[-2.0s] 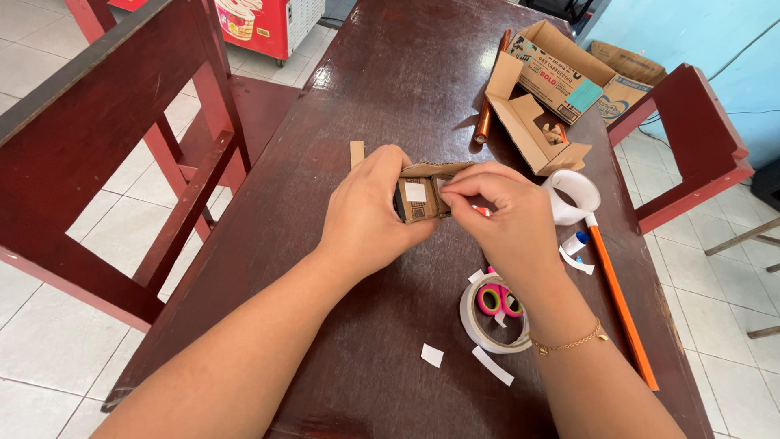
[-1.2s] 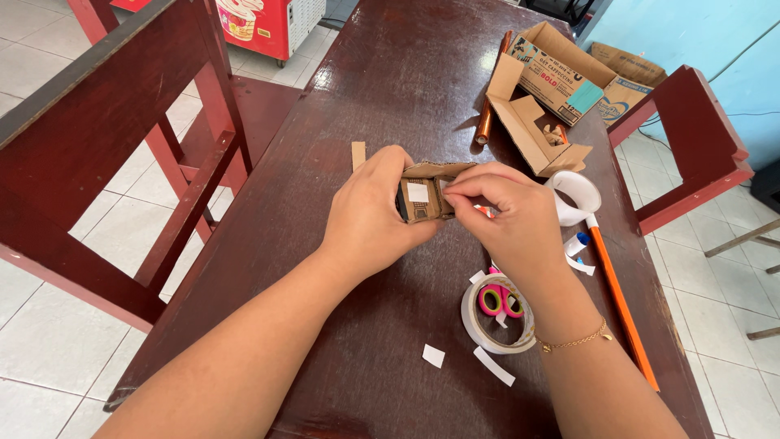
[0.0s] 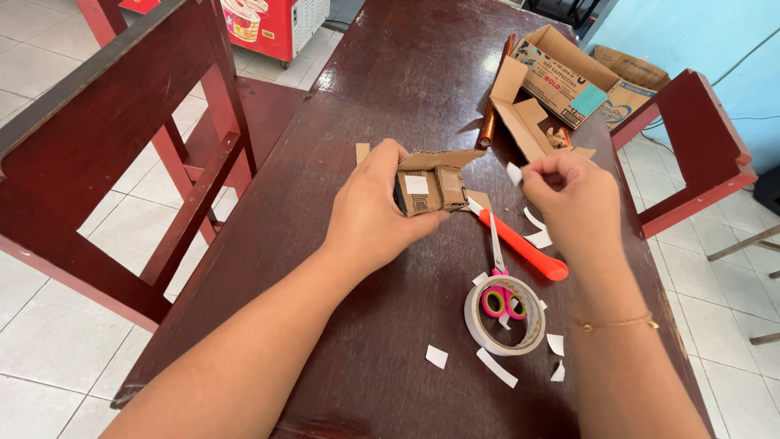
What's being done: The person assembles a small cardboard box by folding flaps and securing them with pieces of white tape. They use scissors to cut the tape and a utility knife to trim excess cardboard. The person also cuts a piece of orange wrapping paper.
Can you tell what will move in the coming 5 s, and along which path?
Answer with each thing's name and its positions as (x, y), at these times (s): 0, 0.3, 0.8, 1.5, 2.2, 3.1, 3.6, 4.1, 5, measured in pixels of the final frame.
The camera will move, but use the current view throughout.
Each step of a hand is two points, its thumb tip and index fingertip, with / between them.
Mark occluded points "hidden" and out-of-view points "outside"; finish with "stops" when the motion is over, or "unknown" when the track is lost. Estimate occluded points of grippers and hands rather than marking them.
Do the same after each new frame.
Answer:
white tape backing piece: (514, 173) (504, 215) hidden hidden hidden hidden hidden hidden hidden
white tape backing piece: (417, 184) (420, 187) (423, 189) (416, 184) (430, 198) stops
left hand: (442, 216)/(407, 173) (448, 219)/(410, 175) (446, 218)/(410, 178) (442, 212)/(404, 178) (448, 218)/(419, 183) (453, 227)/(421, 181) stops
right hand: (528, 174)/(530, 175) (503, 200)/(519, 200) (481, 198)/(478, 187) (426, 209)/(419, 193) (437, 209)/(435, 199) stops

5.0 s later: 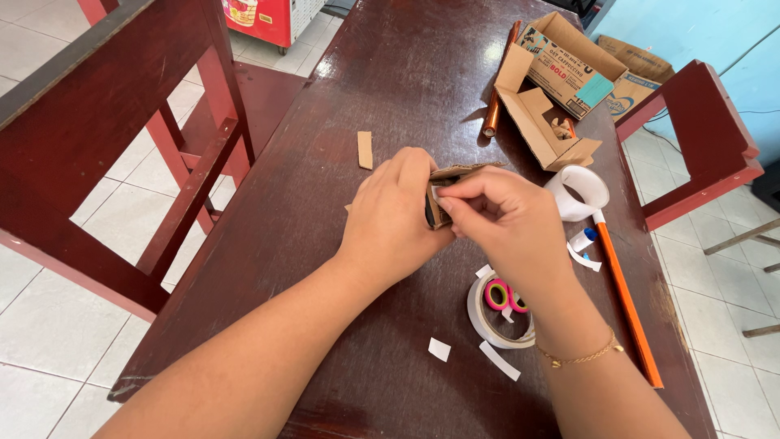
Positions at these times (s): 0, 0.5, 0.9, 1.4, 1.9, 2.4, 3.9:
small cardboard box with teal stripe: (441, 193) (446, 189) (432, 215) (431, 210) (429, 210) (427, 213) (424, 229)
white tape backing piece: (439, 193) (459, 181) hidden hidden hidden hidden hidden
left hand: (459, 220)/(428, 178) (455, 211)/(424, 174) (457, 215)/(437, 155) (452, 217)/(438, 155) (447, 214)/(433, 154) (449, 217)/(440, 158) (430, 177)/(437, 175)
right hand: (447, 201)/(442, 196) (476, 186)/(483, 180) (518, 175)/(538, 186) (460, 229)/(455, 163) (454, 224)/(479, 161) (448, 226)/(452, 181) (455, 224)/(449, 185)

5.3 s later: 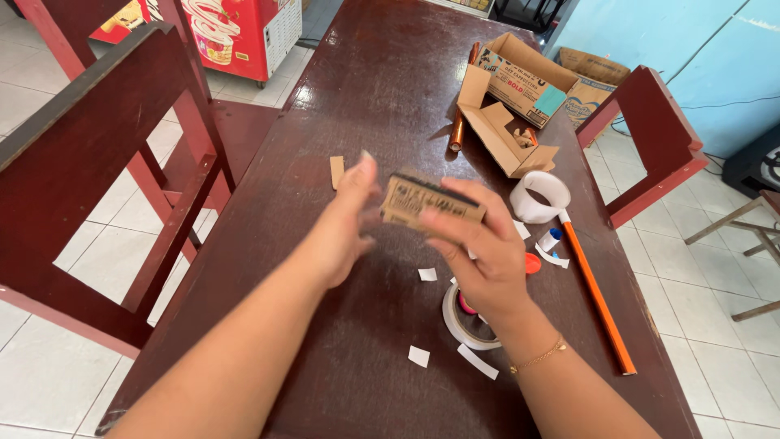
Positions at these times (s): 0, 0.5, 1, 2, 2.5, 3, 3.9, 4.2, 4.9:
small cardboard box with teal stripe: (429, 205) (424, 200) (429, 203) (429, 229) (413, 224) (346, 185) (309, 151) (336, 166) (348, 172)
orange utility knife: (531, 262) (531, 262) (531, 262) (531, 262) (531, 262) (531, 262) (531, 262) (531, 262) (485, 242)
left hand: (380, 170)/(402, 171) (417, 219)/(413, 181) (424, 228)/(420, 190) (424, 259)/(424, 202) (414, 216)/(396, 180) (352, 162)/(330, 149) (274, 121)/(311, 123) (316, 136)/(338, 148) (336, 146)/(345, 151)
right hand: (429, 244)/(423, 220) (444, 214)/(437, 195) (438, 226)/(434, 190) (485, 225)/(439, 185) (444, 234)/(465, 171) (463, 248)/(477, 228) (342, 187)/(341, 180) (369, 176)/(358, 161) (492, 250)/(494, 232)

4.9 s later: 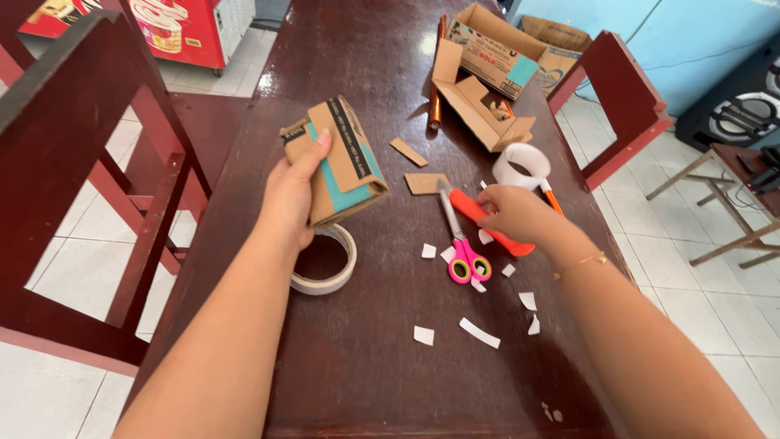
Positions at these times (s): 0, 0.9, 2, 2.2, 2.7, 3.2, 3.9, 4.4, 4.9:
small cardboard box with teal stripe: (335, 161) (313, 152) (338, 149) (338, 152) (340, 152) (338, 156) (357, 164) (372, 174) (391, 175)
pink-handled scissors: (461, 244) (464, 258) (342, 224) stops
orange utility knife: (483, 219) (460, 217) (397, 203) stops
left hand: (322, 135)/(330, 139) (313, 130)/(282, 123) (314, 127)/(338, 128) (316, 131)/(334, 132) (320, 131)/(336, 134) (317, 132)/(334, 134) (333, 134)/(345, 138) (357, 144)/(366, 148) (363, 161)/(373, 149)
right hand: (483, 224)/(483, 207) (458, 229)/(475, 226) (386, 223)/(382, 188) (393, 373)/(395, 345) (503, 214)/(502, 188) (485, 264)/(532, 197) (384, 136)/(382, 120) (443, 112)/(433, 88) (392, 140)/(391, 136)

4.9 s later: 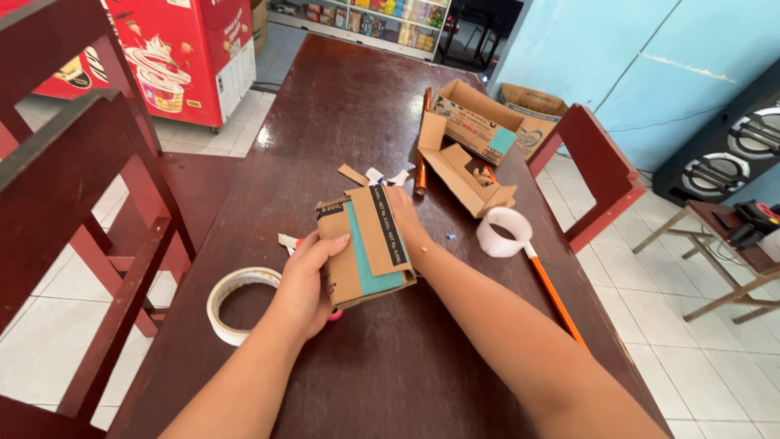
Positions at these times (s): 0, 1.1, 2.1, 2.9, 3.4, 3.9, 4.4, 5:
small cardboard box with teal stripe: (367, 246) (405, 295) (416, 308) (416, 308) (416, 308) (416, 308) (451, 274) (454, 274)
pink-handled scissors: (334, 315) (334, 315) (334, 315) (334, 315) (334, 315) (334, 315) (334, 315) (298, 299)
long roll of shiny orange wrapping paper: (424, 141) (405, 119) (300, 310) (249, 326) (250, 326) (234, 333) (232, 333) (203, 345)
left hand: (339, 237)/(349, 222) (394, 279)/(386, 259) (404, 310)/(394, 285) (414, 302)/(405, 276) (416, 303)/(407, 278) (415, 301)/(399, 295) (411, 313)/(400, 304) (413, 328)/(415, 314)
right hand: (370, 208)/(369, 204) (474, 217)/(467, 193) (502, 270)/(489, 262) (475, 283)/(473, 264) (457, 306)/(461, 250) (432, 330)/(435, 288) (468, 297)/(470, 272) (297, 330)/(307, 316)

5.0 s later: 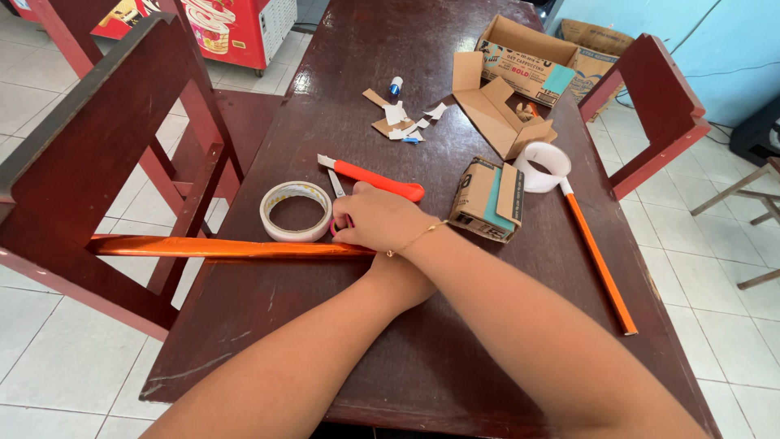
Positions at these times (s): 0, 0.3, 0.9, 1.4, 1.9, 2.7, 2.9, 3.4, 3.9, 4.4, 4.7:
pink-handled scissors: (340, 201) (355, 195) (557, 272) (508, 301) (562, 263) (766, 251) (553, 219) (500, 184) (539, 193) (517, 200) (514, 201)
long roll of shiny orange wrapping paper: (256, 249) (264, 243) (279, 240) (286, 240) (305, 239) (518, 115) (376, 129) (258, 169) (266, 164) (295, 176) (293, 177)
left hand: (447, 251)/(449, 239) (462, 262)/(457, 253) (450, 232)/(441, 234) (452, 224)/(444, 225) (472, 265)/(492, 233) (444, 203)/(430, 202) (424, 178)/(422, 163) (447, 202)/(448, 192) (442, 195)/(446, 186) (474, 222)/(483, 204) (472, 220)/(478, 201)
right hand: (338, 241)/(347, 231) (361, 214)/(369, 209) (568, 303)/(556, 282) (498, 334)/(494, 312) (522, 277)/(539, 255) (755, 236)/(758, 233) (539, 226)/(550, 204) (470, 206)/(483, 186) (509, 204)/(518, 191) (523, 205)/(479, 200) (519, 204)/(491, 199)

